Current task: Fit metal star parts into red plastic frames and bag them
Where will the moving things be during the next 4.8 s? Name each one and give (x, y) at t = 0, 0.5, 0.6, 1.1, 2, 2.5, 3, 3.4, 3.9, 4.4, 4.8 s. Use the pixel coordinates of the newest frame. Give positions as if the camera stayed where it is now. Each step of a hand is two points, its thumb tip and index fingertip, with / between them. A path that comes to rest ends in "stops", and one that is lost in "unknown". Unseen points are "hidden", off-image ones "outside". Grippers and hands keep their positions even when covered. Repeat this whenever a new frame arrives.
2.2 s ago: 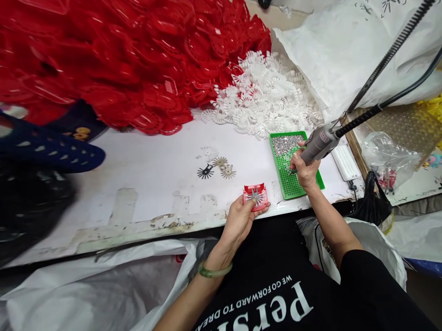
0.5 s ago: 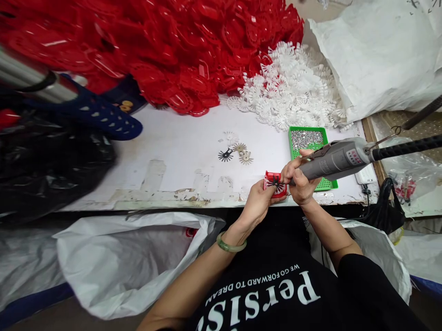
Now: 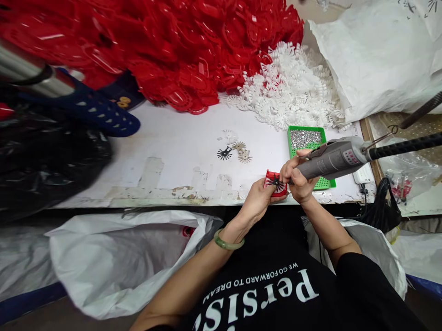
gray electric screwdriver: (330, 159) (317, 156) (325, 151) (363, 126) (344, 98) stops
red plastic frame with dark metal star: (276, 184) (273, 195) (262, 196) hidden hidden hidden hidden hidden hidden hidden hidden
red plastic frame: hidden hidden hidden hidden (176, 116) (197, 141) (198, 141) (206, 141) (209, 148) (197, 172) (206, 164)
brass-colored metal star: (238, 146) (238, 146) (238, 146) (238, 146) (238, 146) (238, 146) (238, 146) (238, 146) (238, 146) (238, 146) (241, 127)
white plastic fan-shaped insert: hidden hidden hidden hidden hidden (234, 125) (211, 133) (208, 147) (211, 158) (202, 176) (207, 168)
left hand: (283, 184)/(282, 181) (283, 190)/(282, 190) (261, 195)/(260, 191) (180, 151)/(180, 151) (172, 108)/(173, 108) (191, 141)/(194, 145) (193, 136)/(187, 139) (172, 123)/(205, 127) (205, 144)/(212, 141) (193, 167)/(198, 168) (199, 159)/(209, 158)
right hand: (292, 171)/(293, 153) (281, 192)/(270, 174) (292, 184)/(280, 161) (338, 135)/(371, 124) (266, 108)/(271, 104) (237, 125)/(231, 124) (214, 129)/(220, 132) (213, 143)/(220, 147) (212, 150)/(224, 141) (224, 154)/(229, 151) (242, 129)/(239, 129)

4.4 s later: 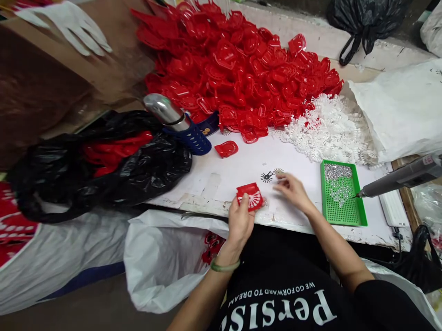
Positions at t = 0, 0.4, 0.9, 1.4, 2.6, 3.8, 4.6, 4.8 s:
gray electric screwdriver: (402, 176) (402, 176) (402, 176) (402, 176) hidden (381, 202) (390, 213) (382, 212)
red plastic frame: (249, 196) (256, 190) (269, 198) (278, 200) (287, 213) (303, 218) (311, 217) (310, 218)
brass-colored metal star: (278, 173) (283, 161) (270, 197) (277, 200) (286, 213) (301, 218) (310, 217) (310, 217)
white plastic fan-shaped insert: (252, 200) (256, 193) (269, 201) (278, 204) (286, 215) (302, 220) (310, 219) (310, 220)
left hand: (249, 192)/(250, 192) (253, 185)/(259, 185) (273, 196)/(275, 190) (284, 199)/(282, 192) (292, 213)/(288, 210) (309, 218)/(304, 214) (320, 217)/(313, 213) (319, 217)/(313, 212)
right hand: (271, 184)/(273, 181) (285, 163)/(281, 162) (276, 195)/(265, 195) (279, 194)/(273, 190) unknown

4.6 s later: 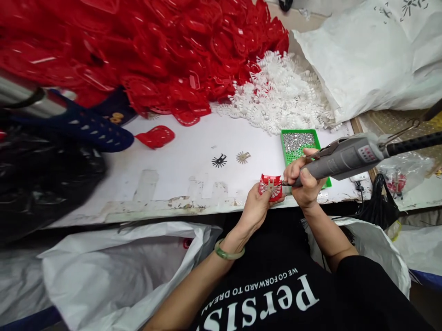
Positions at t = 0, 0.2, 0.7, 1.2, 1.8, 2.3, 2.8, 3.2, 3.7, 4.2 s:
gray electric screwdriver: (340, 160) (329, 161) (319, 165) (320, 155) (338, 150) (341, 152) (341, 155) (353, 153) (341, 172) (332, 175)
red plastic frame: (271, 188) (270, 188) (270, 187) (263, 185) (243, 186) (253, 189) (256, 188) (265, 188) (274, 191) (275, 191)
brass-colored metal star: (271, 188) (270, 188) (270, 187) (262, 185) (243, 186) (253, 189) (256, 189) (265, 189) (274, 191) (275, 192)
white plastic fan-shaped insert: (271, 190) (270, 191) (269, 190) (262, 187) (243, 188) (253, 191) (256, 191) (264, 191) (273, 194) (274, 194)
left hand: (279, 185)/(275, 184) (277, 185)/(274, 183) (277, 184)/(274, 182) (272, 184)/(269, 180) (248, 186)/(247, 183) (258, 188)/(256, 185) (261, 189)/(259, 186) (271, 188)/(267, 186) (282, 189)/(278, 185) (282, 189)/(278, 186)
right hand: (303, 169)/(305, 147) (293, 171)/(296, 151) (287, 175)/(289, 156) (284, 177)/(279, 159) (314, 157)/(318, 142) (317, 157)/(322, 142) (317, 158)/(320, 146) (325, 155)/(329, 142) (304, 177)/(304, 154) (297, 180)/(296, 157)

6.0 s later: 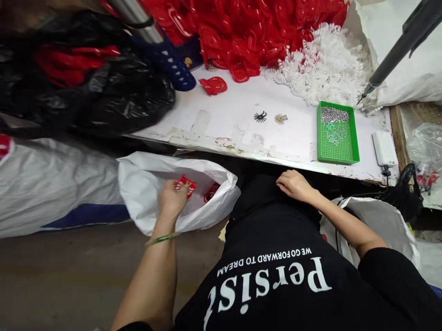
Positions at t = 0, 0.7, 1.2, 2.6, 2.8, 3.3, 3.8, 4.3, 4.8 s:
red plastic frame: (213, 85) (213, 85) (213, 85) (238, 95) (248, 102) (259, 105) (268, 94) (265, 89) (263, 112)
white plastic fan-shaped insert: hidden hidden hidden (286, 98) (286, 98) (291, 88) (265, 98) (263, 94) (262, 117)
right hand: (280, 185)/(279, 185) (274, 182)/(272, 182) (342, 118)/(339, 116) (289, 108)/(288, 104) (285, 111)/(284, 105) (285, 87)/(285, 93) (269, 92)/(273, 103) (267, 90)/(269, 98) (261, 110)/(265, 117)

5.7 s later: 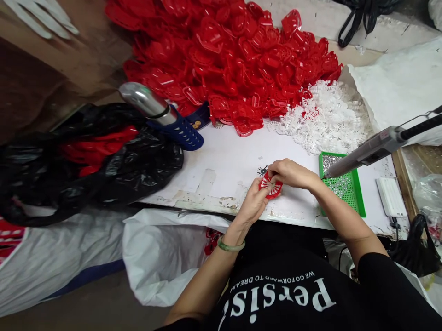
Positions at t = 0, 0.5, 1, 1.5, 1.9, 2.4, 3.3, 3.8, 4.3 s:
gray electric screwdriver: (366, 153) (366, 153) (383, 133) (373, 173) (370, 176) (374, 184) (385, 194) stops
red plastic frame: (271, 185) (282, 186) (296, 196) (304, 201) (303, 201) (305, 201) (313, 201) stops
brass-colored metal star: (271, 185) (281, 187) (297, 197) (304, 202) (304, 201) (306, 202) (314, 201) stops
white plastic fan-shaped insert: (271, 188) (280, 189) (296, 199) (303, 203) (303, 203) (304, 203) (313, 203) stops
left hand: (273, 182)/(269, 180) (285, 186)/(279, 181) (300, 196)/(293, 193) (308, 201)/(300, 198) (307, 200)/(300, 198) (308, 201)/(301, 199) (318, 200)/(309, 197) stops
right hand: (275, 178)/(273, 181) (288, 178)/(285, 176) (363, 140)/(368, 126) (358, 178)/(351, 165) (358, 180)/(351, 167) (359, 186)/(354, 175) (366, 200)/(354, 182) (363, 204)/(352, 185) (361, 205)/(352, 182)

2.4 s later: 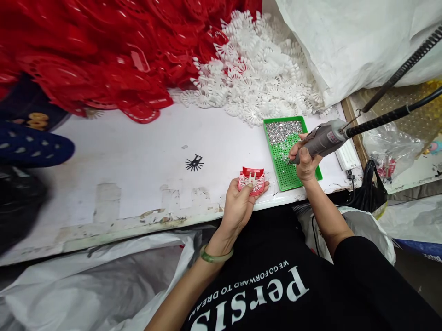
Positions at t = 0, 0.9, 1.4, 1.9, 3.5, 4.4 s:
gray electric screwdriver: (323, 140) (313, 159) (315, 167) (316, 170) (275, 179) (330, 80)
red plastic frame: (252, 181) (259, 179) (259, 179) (258, 179) (253, 191) hidden
brass-colored metal star: (252, 182) (258, 179) (258, 180) (256, 180) (251, 192) hidden
white plastic fan-shaped insert: (252, 184) (259, 182) (258, 182) (257, 182) (253, 193) hidden
left hand: (254, 180)/(248, 179) (264, 176)/(255, 176) (263, 175)/(253, 174) (263, 173)/(253, 174) (264, 183)/(255, 182) (132, 93)/(119, 99)
right hand: (302, 148)/(299, 135) (294, 166)/(283, 144) (294, 172)/(285, 148) (292, 174)/(283, 144) (266, 198)/(251, 166) (316, 124)/(352, 106)

